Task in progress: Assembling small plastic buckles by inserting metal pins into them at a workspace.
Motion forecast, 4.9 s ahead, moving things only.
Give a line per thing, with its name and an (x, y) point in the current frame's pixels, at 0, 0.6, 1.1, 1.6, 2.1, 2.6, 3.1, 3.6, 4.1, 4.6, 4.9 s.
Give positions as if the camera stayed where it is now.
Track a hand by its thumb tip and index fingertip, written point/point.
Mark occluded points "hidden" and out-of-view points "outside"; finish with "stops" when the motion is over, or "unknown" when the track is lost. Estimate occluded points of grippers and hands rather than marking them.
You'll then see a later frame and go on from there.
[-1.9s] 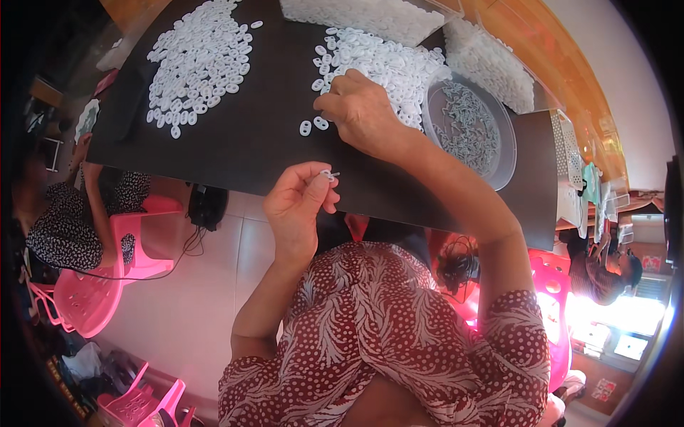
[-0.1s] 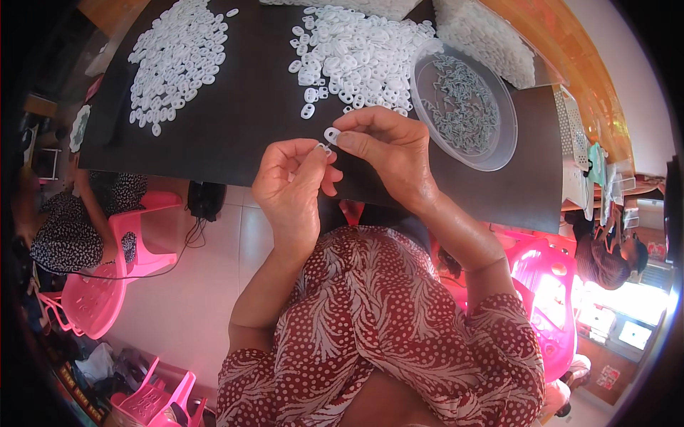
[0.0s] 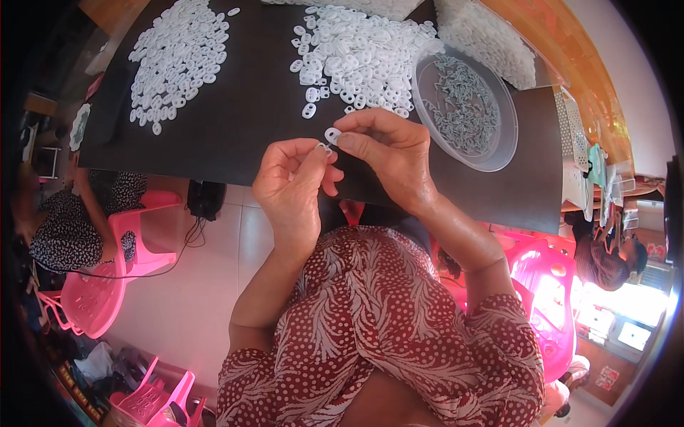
white oval buckle shell: (335, 136) (328, 145) (327, 145) (330, 147) (330, 153) (327, 161) (323, 161) (328, 170) (327, 174) (340, 165) hidden
small white buckle insert: (324, 149) (325, 153) (325, 154) (330, 157) (329, 162) (328, 169) (325, 171) (329, 178) (328, 181) hidden hidden
left hand: (320, 148)/(314, 145) (315, 149)/(314, 148) (314, 150)/(314, 148) (318, 156)/(316, 137) (318, 161)/(320, 139) (315, 170)/(318, 151) (309, 168)/(310, 148) (315, 181)/(317, 158) (317, 185)/(318, 163) (330, 168)/(332, 152) (338, 128)/(351, 111)
right hand: (342, 141)/(340, 130) (341, 155)/(337, 139) (338, 160)/(335, 142) (336, 166)/(338, 143) (336, 172)/(337, 144) (337, 171)/(333, 150) (330, 180)/(332, 153) (330, 186)/(335, 155) (326, 188)/(335, 158) (340, 174)/(350, 156) (480, 46)/(488, 32)

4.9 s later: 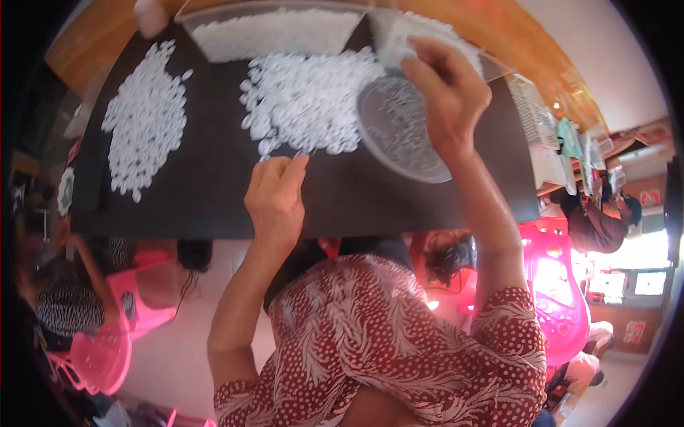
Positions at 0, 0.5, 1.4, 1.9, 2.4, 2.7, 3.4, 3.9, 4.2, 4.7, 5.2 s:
small white buckle insert: hidden hidden (285, 201) (278, 204) (287, 209) (288, 211) (292, 211) (278, 204) (280, 204) (271, 204) hidden
left hand: (294, 173)/(301, 156) (298, 161)/(300, 157) (282, 200)/(283, 190) (274, 199)/(278, 197) (287, 208)/(289, 202) (291, 210)/(290, 203) (292, 212)/(292, 211) (280, 204)/(280, 199) (282, 205)/(281, 201) (271, 205)/(272, 199) unknown
right hand: (407, 65)/(413, 48) (437, 4)/outside (329, 156)/(328, 153) (314, 184)/(316, 179) (304, 209)/(303, 199) (305, 213)/(303, 201) (301, 212)/(300, 202) (292, 205)/(290, 194) (295, 203)/(294, 197) (285, 203)/(285, 200) (282, 164)/(269, 159)

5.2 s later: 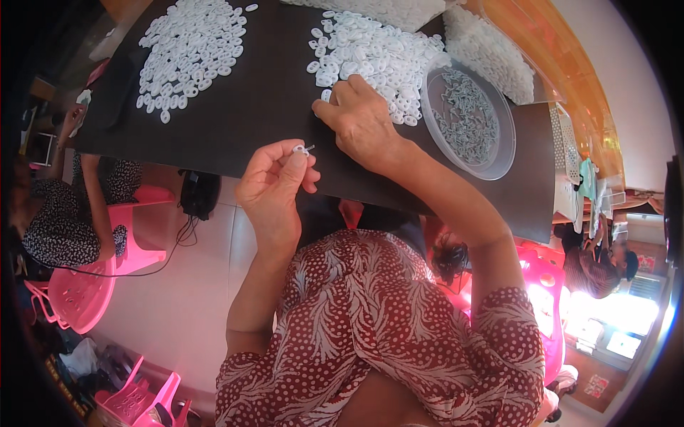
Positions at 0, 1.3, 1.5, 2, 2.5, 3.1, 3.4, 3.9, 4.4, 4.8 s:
white oval buckle shell: hidden (339, 140) (340, 142) (337, 145) (331, 152) (336, 155) (338, 156) (342, 158) (339, 168) (331, 171)
small white buckle insert: hidden (324, 158) (326, 157) (327, 158) (326, 159) (337, 164) (339, 166) (342, 167) (338, 177) (331, 179)
right hand: (336, 119)/(324, 111) (349, 142)/(339, 134) (348, 141)/(339, 136) (347, 148)/(338, 139) (344, 159)/(335, 143) (343, 174)/(338, 140) (342, 174)/(345, 144) (343, 174)/(348, 143) (336, 186)/(346, 154) (329, 188)/(339, 155)

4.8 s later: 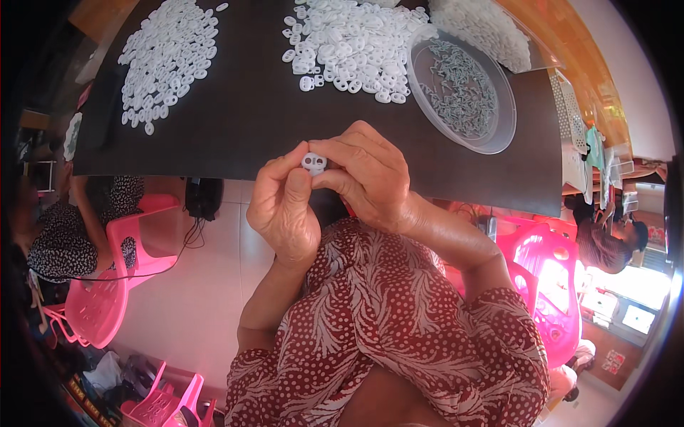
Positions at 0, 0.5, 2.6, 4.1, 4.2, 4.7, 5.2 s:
small white buckle insert: hidden hidden hidden (365, 132) (364, 138) (369, 146) (372, 146)
left hand: (297, 174)/(299, 151) (307, 187)/(312, 164) (293, 76)/(294, 56) (359, 130)/(359, 125) (357, 133)/(357, 130) (364, 141)/(362, 138) (367, 140)/(368, 137)
right hand: (316, 180)/(320, 144) (318, 183)/(327, 154) (470, 25)/(465, 12) (381, 138)/(379, 136) (408, 119)/(410, 113) (418, 82)/(423, 83) (438, 77)/(441, 73)

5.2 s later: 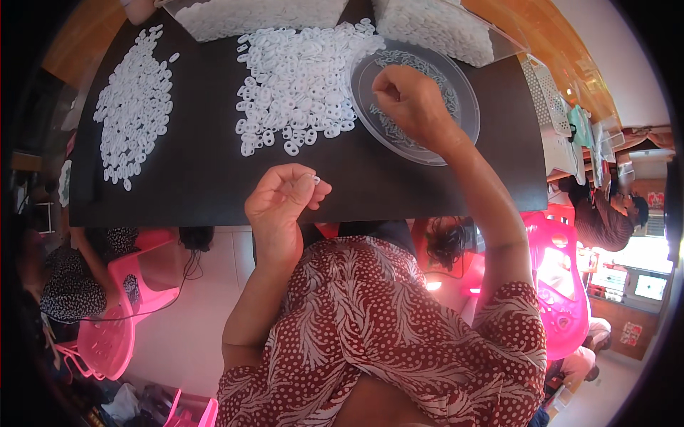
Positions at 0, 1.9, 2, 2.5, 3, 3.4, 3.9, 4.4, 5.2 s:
white oval buckle shell: (291, 147) (291, 147) (291, 147) (291, 147) (290, 144) (287, 155) (283, 165) (281, 173) (282, 181)
small white buckle insert: (314, 180) (301, 187) (301, 186) (298, 187) (274, 183) (266, 184) (278, 188) stops
small metal pin: hidden (303, 183) (302, 182) (300, 184) (280, 177) (271, 177) (283, 179) (281, 182) hidden
left hand: (308, 176)/(310, 172) (301, 188)/(297, 177) (300, 187)/(296, 175) (297, 188)/(295, 179) (271, 186)/(271, 173) (261, 184)/(261, 173) (273, 187)/(274, 178) (274, 189)/(271, 180) (283, 192)/(274, 168)
right hand: (380, 93)/(383, 89) (311, 186)/(309, 177) (309, 185)/(307, 176) (306, 186)/(307, 181) (298, 153)/(302, 144) (295, 154)/(299, 147) (291, 160)/(288, 152) (290, 169)/(290, 162) (293, 181)/(288, 176)

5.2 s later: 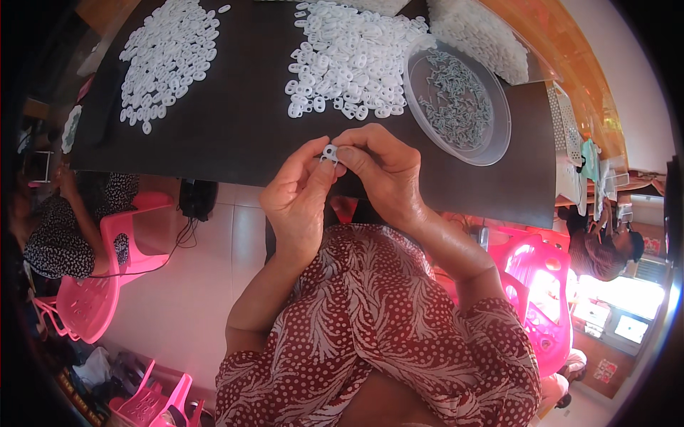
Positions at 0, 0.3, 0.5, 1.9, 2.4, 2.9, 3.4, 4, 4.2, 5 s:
white oval buckle shell: (331, 152) (332, 152) (329, 154) (333, 163) (327, 171) (333, 175) (331, 181) (386, 131) (509, 23) hidden
small white buckle insert: (327, 160) (329, 162) (327, 162) (333, 173) (329, 180) (332, 182) (330, 188) hidden hidden hidden
left hand: (330, 163)/(324, 138) (332, 162)/(326, 137) (328, 163)/(323, 140) (325, 172)/(321, 150) (317, 180)/(316, 162) (322, 184)/(323, 166) (322, 191)/(323, 173) (305, 153)/(305, 131) (289, 114)/(292, 96) (303, 114)/(304, 110)
right hand: (342, 154)/(339, 148) (344, 154)/(340, 147) (340, 163)/(338, 149) (337, 176)/(339, 148) (330, 190)/(335, 161) (329, 188)/(338, 162) (323, 192)/(339, 168) (393, 136)/(399, 127) (512, 29)/(515, 20) (502, 26)/(502, 17)

